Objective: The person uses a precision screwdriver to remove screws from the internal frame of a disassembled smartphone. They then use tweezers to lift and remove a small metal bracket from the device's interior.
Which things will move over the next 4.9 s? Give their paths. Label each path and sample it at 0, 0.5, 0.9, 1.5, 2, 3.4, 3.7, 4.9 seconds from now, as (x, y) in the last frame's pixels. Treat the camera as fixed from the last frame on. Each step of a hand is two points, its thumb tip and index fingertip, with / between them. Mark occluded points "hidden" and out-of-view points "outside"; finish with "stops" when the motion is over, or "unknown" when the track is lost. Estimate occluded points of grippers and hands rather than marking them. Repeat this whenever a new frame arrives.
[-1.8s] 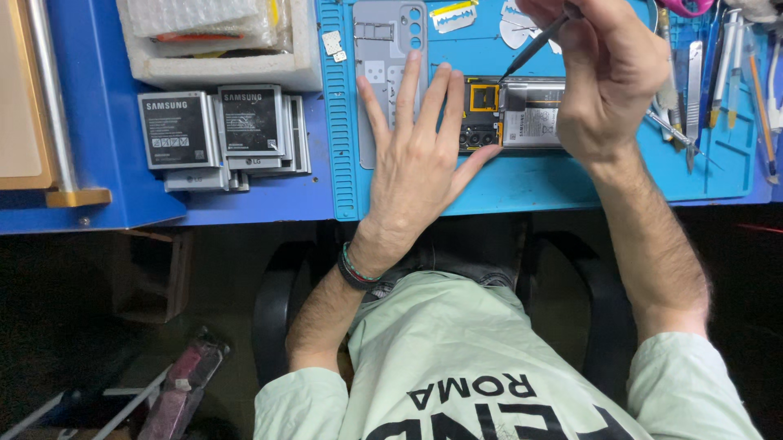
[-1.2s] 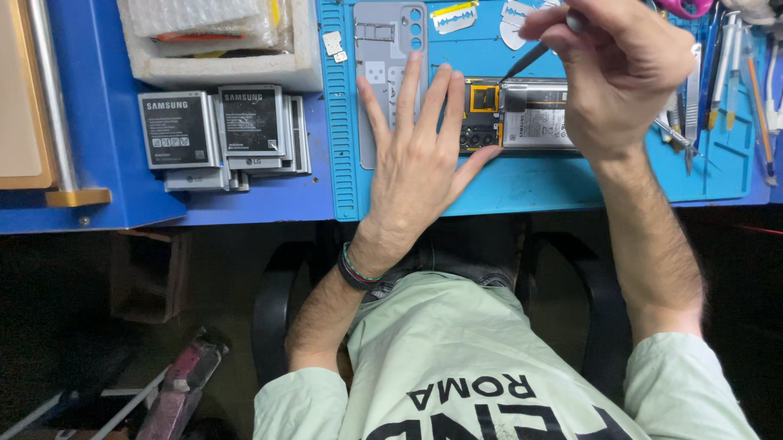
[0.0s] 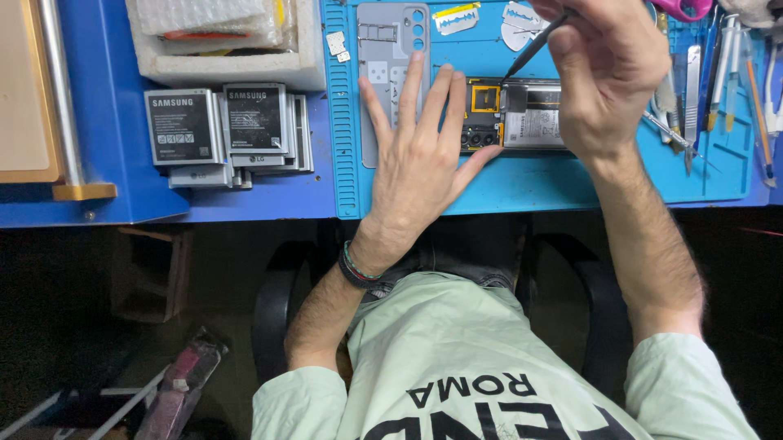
gray metal precision screwdriver: (538, 43) (549, 50) (586, 46) (593, 63) (593, 64) (616, 99) (561, 132) (546, 137)
right hand: (558, 25)/outside (572, 24)/outside (543, 67)/(522, 67) (535, 72)/(522, 75) (523, 72)/(517, 72) (636, 77)/(656, 69) (570, 121)/(626, 127) (547, 135)/(599, 138)

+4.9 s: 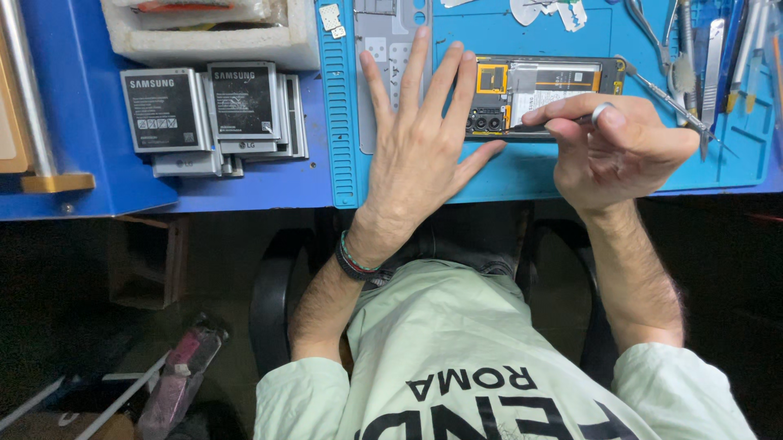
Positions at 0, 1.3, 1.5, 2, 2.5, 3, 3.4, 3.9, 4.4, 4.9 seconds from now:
gray metal precision screwdriver: (558, 122) (539, 116) (527, 127) (546, 116) (547, 122) (546, 109) stops
left hand: (505, 144)/(469, 55) (542, 139)/(542, 88) (552, 146)/(521, 112) (499, 142)/(468, 59) stops
right hand: (559, 120)/(617, 124) (559, 94)/(563, 89) (535, 116)/(562, 94) (571, 103)/(574, 77) (556, 103)/(580, 89) (571, 104)/(580, 71) (568, 96)/(588, 78) (584, 104)/(585, 67) (571, 103)/(587, 83) (568, 106)/(574, 84)

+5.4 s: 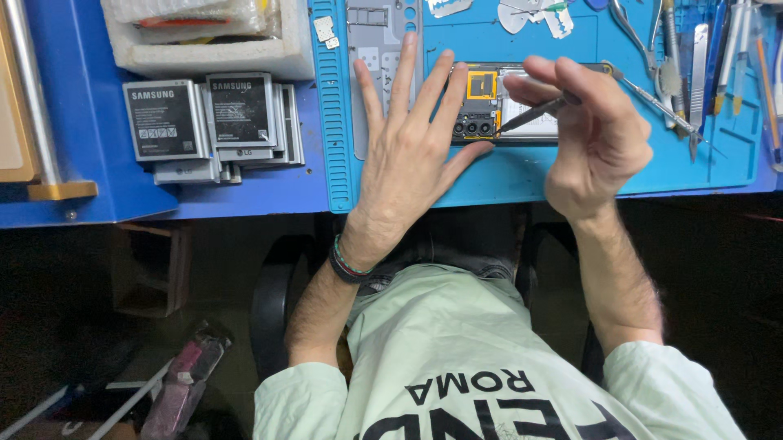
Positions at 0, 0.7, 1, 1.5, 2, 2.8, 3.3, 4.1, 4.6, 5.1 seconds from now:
gray metal precision screwdriver: (535, 112) (543, 140) (548, 146) (573, 154) (575, 145) (459, 58) (447, 52) (536, 118) (533, 121) (524, 123)
left hand: (491, 145)/(461, 63) (491, 149)/(462, 65) (491, 151)/(462, 66) (488, 147)/(460, 67) (489, 146)/(460, 67) (523, 202)/(530, 135) (520, 189)/(514, 150) (491, 152)/(463, 60) (490, 151)/(462, 60) (489, 143)/(442, 54)
right hand: (575, 99)/(563, 66) (523, 120)/(520, 116) (516, 121)/(505, 128) (516, 122)/(512, 135) (513, 124)/(513, 142) (448, 57)/(429, 50) (413, 51)/(411, 43) (531, 117)/(588, 102) (527, 115)/(585, 105) (503, 118)/(540, 104)

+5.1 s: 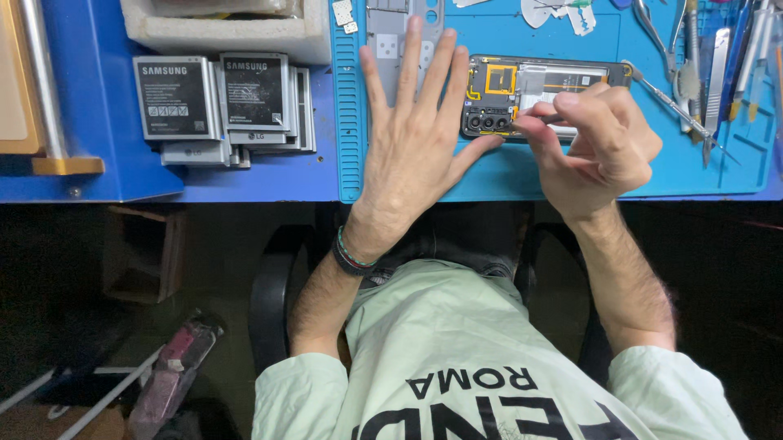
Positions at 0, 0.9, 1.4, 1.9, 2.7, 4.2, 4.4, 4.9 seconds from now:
left hand: (502, 140)/(461, 46) (502, 138)/(462, 48) (504, 137)/(463, 48) (503, 139)/(466, 47) (503, 139)/(470, 36) (505, 135)/(476, 41) stops
right hand: (522, 114)/(563, 100) (565, 103)/(564, 80) (554, 95)/(566, 88) (535, 125)/(548, 97) (547, 111)/(548, 96) (537, 123)/(549, 109) (549, 117)/(536, 95) (543, 113)/(557, 98)

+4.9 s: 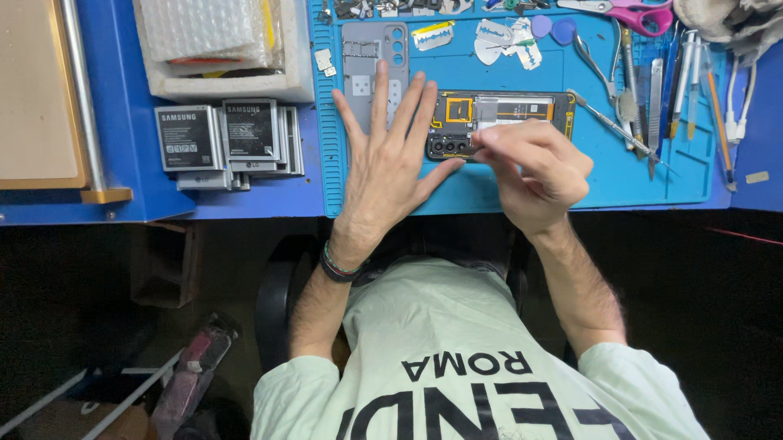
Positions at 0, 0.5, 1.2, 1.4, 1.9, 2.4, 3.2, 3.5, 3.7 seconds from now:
gray metal precision screwdriver: (477, 150) (478, 142) (487, 147) (477, 133) (477, 142) (483, 138) (592, 109) (589, 117) (589, 117)
left hand: (465, 160)/(432, 82) (473, 163)/(450, 84) (473, 160)/(428, 83) (469, 160)/(427, 84) (470, 161)/(428, 86) (471, 161)/(430, 83) (475, 164)/(432, 84) (478, 163)/(437, 80) (476, 164)/(438, 81)
right hand: (479, 146)/(486, 135) (488, 144)/(490, 126) (485, 138)/(498, 123) (495, 129)/(488, 108) (489, 128)/(493, 118) (482, 129)/(491, 118) (574, 89)/(579, 67) (613, 90)/(624, 75) (675, 98)/(690, 87)

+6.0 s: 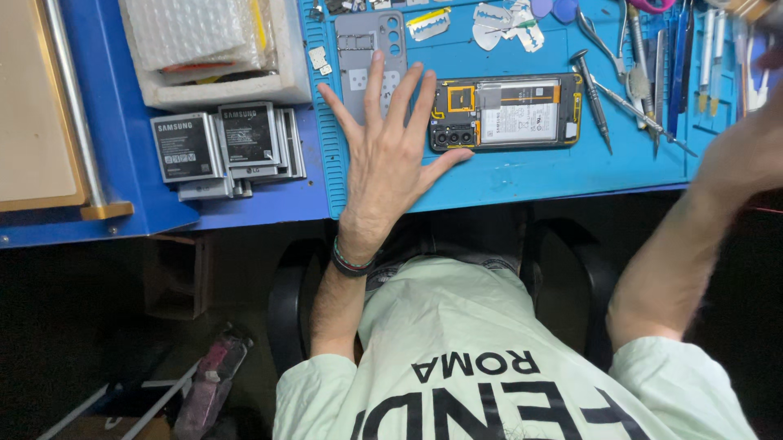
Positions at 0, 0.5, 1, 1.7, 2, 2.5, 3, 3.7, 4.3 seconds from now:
gray metal precision screwdriver: (595, 101) (595, 101) (595, 101) (595, 101) (595, 101) hidden hidden (600, 71) (505, 129)
brown-handled screwdriver with brass collar: (749, 10) (519, 152) (515, 151) (517, 140) (548, 128) (579, 58) (521, 43) (522, 36) (522, 36)
left hand: (478, 153)/(431, 74) (476, 151)/(431, 71) (476, 153)/(431, 71) (464, 116)/(459, 126) (364, 81)/(357, 85) (353, 80)/(360, 64) (489, 148)/(448, 75) (482, 147)/(437, 74) (477, 149)/(432, 73)
right hand: (756, 85)/(757, 65) (517, 165)/(542, 144) (514, 164)/(539, 144) (520, 153)/(546, 128) (563, 138)/(583, 117) (591, 66)/(623, 55) (550, 40)/(548, 25) (606, 79)/(609, 70) (489, 137)/(545, 120)

